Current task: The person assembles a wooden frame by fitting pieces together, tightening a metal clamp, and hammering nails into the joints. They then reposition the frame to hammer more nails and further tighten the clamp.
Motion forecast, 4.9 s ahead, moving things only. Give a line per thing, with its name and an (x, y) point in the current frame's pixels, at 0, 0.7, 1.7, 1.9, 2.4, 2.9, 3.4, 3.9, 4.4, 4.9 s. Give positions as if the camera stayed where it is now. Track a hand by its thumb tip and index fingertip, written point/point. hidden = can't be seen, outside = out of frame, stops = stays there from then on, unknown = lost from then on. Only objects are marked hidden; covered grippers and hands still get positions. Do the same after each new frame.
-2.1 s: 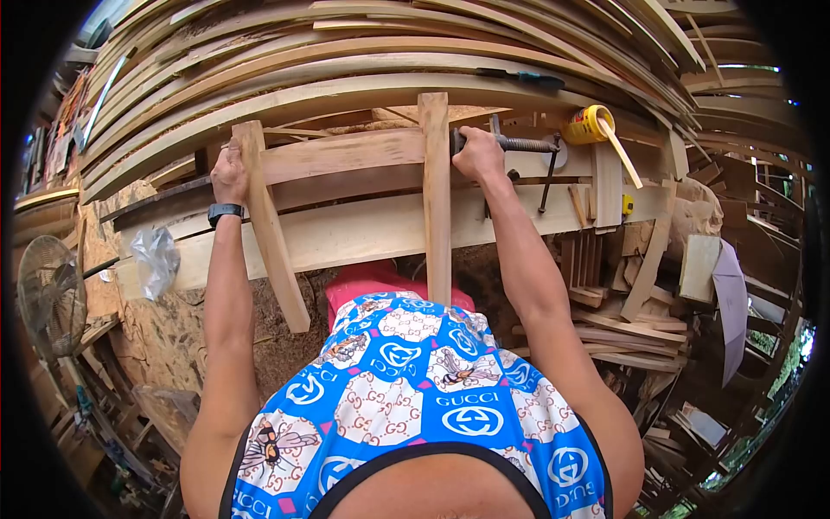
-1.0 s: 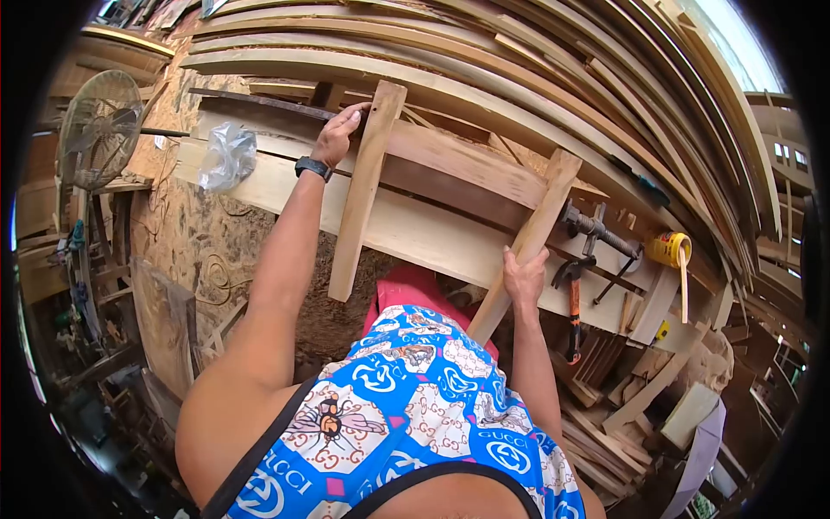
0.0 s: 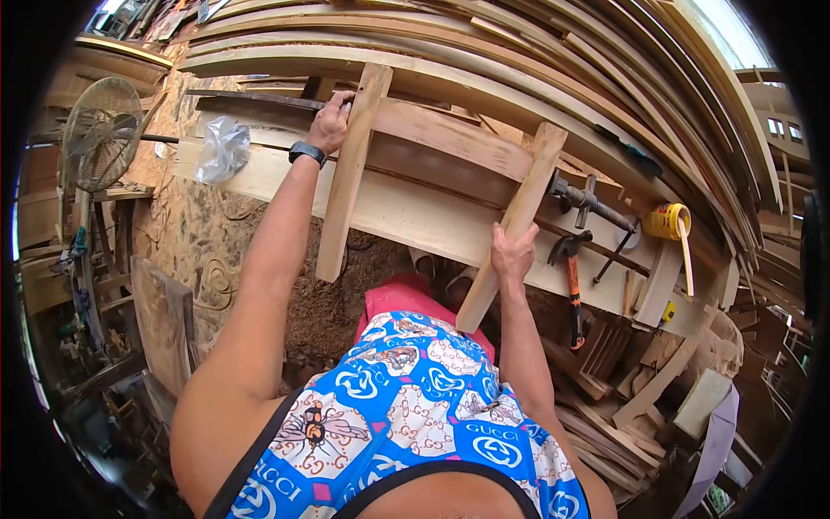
H-shaped wooden frame: (451, 140) (408, 121) (467, 141) stops
small wooden block: (629, 293) (630, 284) (392, 135) (356, 105) (364, 102) (361, 109) (363, 106) stops
left hand: (349, 101)/(355, 90) (331, 97)/(330, 80) (396, 145)/(388, 140) (357, 113)/(348, 109) (364, 111)/(353, 106) (359, 113)/(347, 101) (356, 114)/(348, 103) (367, 99)/(361, 84) stops
right hand: (498, 222)/(526, 217) (620, 290)/(625, 286) (394, 176)/(398, 161) (392, 183)/(403, 159) (528, 264)/(529, 257) (520, 224)/(546, 206) (516, 219)/(537, 201) stops

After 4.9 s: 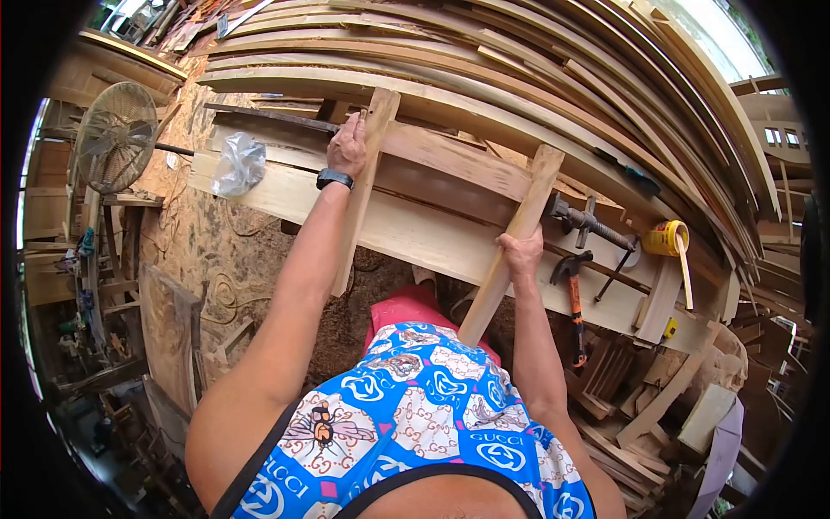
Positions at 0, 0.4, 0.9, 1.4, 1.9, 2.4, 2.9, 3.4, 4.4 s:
H-shaped wooden frame: (456, 160) (454, 159) (434, 156) (413, 149) (425, 151) (431, 151) (439, 153) (444, 156) (451, 158)
small wooden block: (642, 313) (642, 313) (642, 313) (639, 304) (638, 302) (562, 254) (539, 207) stops
left hand: (360, 118)/(357, 109) (383, 121)/(356, 107) (387, 130)/(355, 111) (371, 127)/(346, 108) (374, 126)/(346, 109) (377, 126)/(349, 110) (383, 127)/(352, 111) stops
right hand: (502, 233)/(523, 216) (502, 232)/(527, 214) (536, 249)/(560, 237) (631, 311)/(638, 313) (635, 307)/(647, 311) (569, 257)/(573, 251) (540, 216)/(547, 215) (539, 217)/(545, 217) (538, 206)/(543, 219)

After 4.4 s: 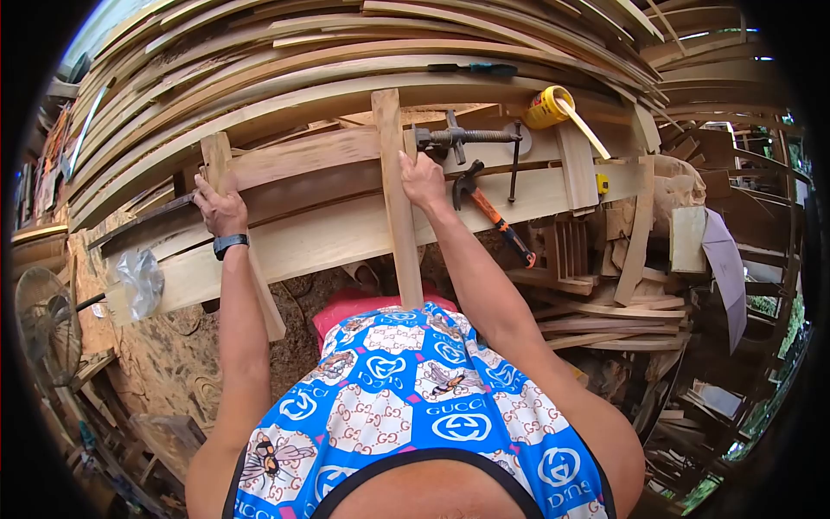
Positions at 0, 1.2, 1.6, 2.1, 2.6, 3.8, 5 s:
right hand: (401, 151)/(415, 159) (396, 144)/(412, 159) (402, 154)/(407, 160) (404, 149)/(417, 148) (405, 149)/(419, 147) (509, 192)/(513, 187) (506, 95)/(509, 94)

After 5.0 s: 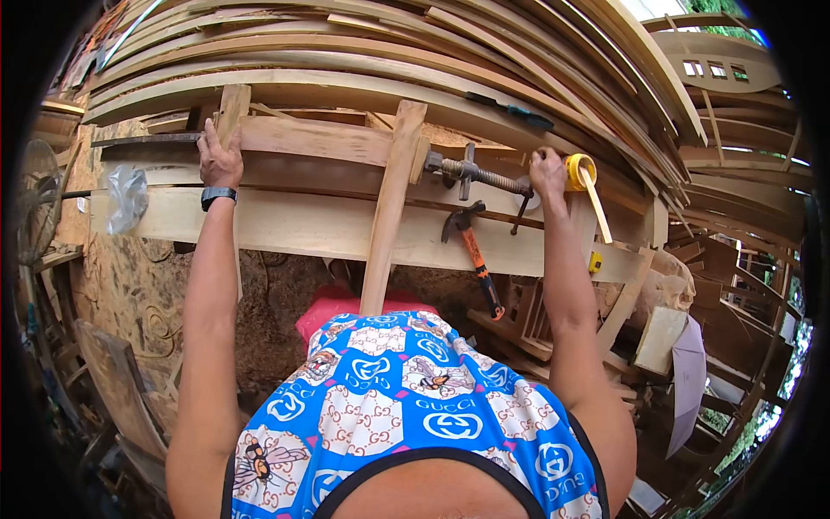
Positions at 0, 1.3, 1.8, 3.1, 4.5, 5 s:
left hand: (239, 124)/(209, 114) (232, 127)/(203, 117) (231, 128)/(201, 117) (224, 131)/(189, 122) (222, 136)/(189, 127) unknown
right hand: (535, 148)/(539, 148) (527, 249)/(541, 211) (546, 230)/(548, 220) (542, 136)/(541, 151) (497, 205)/(511, 207) (522, 238)/(528, 235)

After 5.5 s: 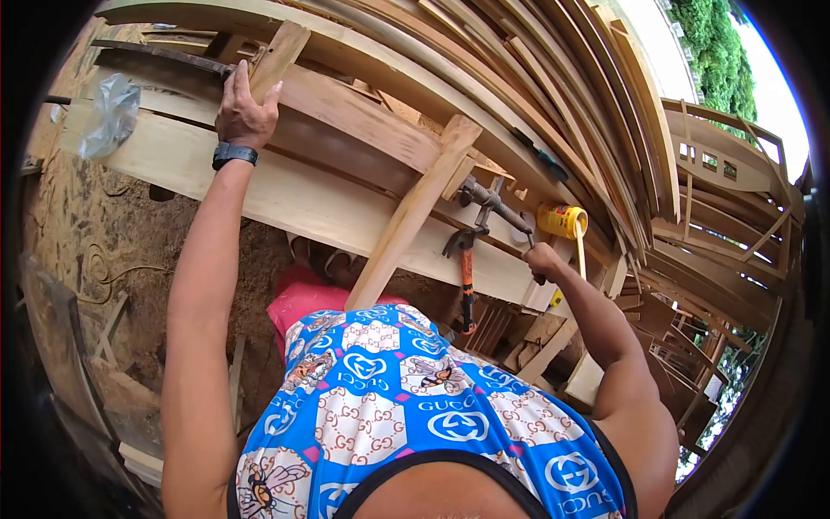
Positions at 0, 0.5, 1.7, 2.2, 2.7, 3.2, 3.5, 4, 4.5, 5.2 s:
H-shaped wooden frame: (359, 119) (346, 115) (343, 116) (343, 116) (343, 116) (343, 116) (343, 116) (350, 115) (356, 116) (326, 102)
long metal screw clamp: (490, 200) (481, 196) (461, 188) (459, 188) (471, 191) (478, 194) stops
left hand: (276, 79)/(244, 55) (275, 78)/(245, 53) (524, 233)/(508, 224) (527, 226)/(513, 219) (520, 250)/(531, 229) (234, 187)/(223, 174) (194, 183)/(196, 195) (201, 182)/(224, 208) (205, 184)/(226, 201) (188, 175)/(200, 177)
right hand: (523, 252)/(530, 261) (539, 268)/(552, 254) (552, 250)/(546, 253) (573, 179)/(564, 191) (570, 220)/(565, 220) (535, 258)/(541, 255) (388, 293)/(383, 296) (366, 271)/(355, 269) (369, 270)/(357, 271) (488, 314)/(486, 324)

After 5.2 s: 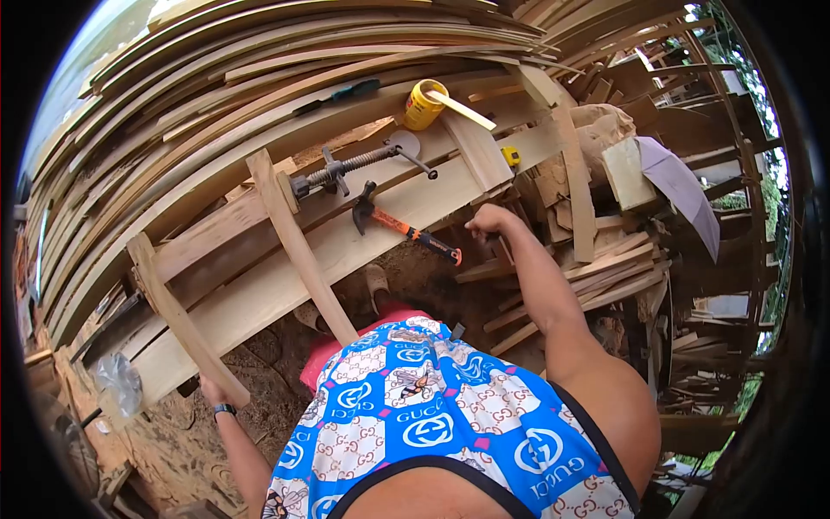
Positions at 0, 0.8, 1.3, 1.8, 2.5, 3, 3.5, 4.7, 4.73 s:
orange-handled claw hammer: (399, 227) (402, 228) (398, 227) (399, 225) (397, 225) (400, 224) (378, 256) (155, 281) (155, 279)
clear plastic bag of nails: (119, 383) (119, 383) (122, 381) (127, 381) (123, 384) (118, 396) (125, 405) stops
small metal nail: hidden hidden hidden hidden hidden (117, 397) (147, 291) (150, 274) (150, 274)
left hand: (198, 362)/(208, 354) (214, 400)/(217, 403) (121, 401)/(120, 398) (131, 391)/(129, 390) (125, 393)/(122, 396) (121, 391)/(115, 391) (142, 288)/(141, 285) (148, 269)/(144, 269) (148, 269)/(144, 269)
right hand: (467, 225)/(474, 233) (425, 246)/(424, 227) (424, 237)/(424, 224) (426, 233)/(426, 221) (424, 234)/(425, 222) (424, 234)/(427, 219) (392, 273)/(402, 273) (179, 292)/(195, 273) (180, 290)/(195, 271)

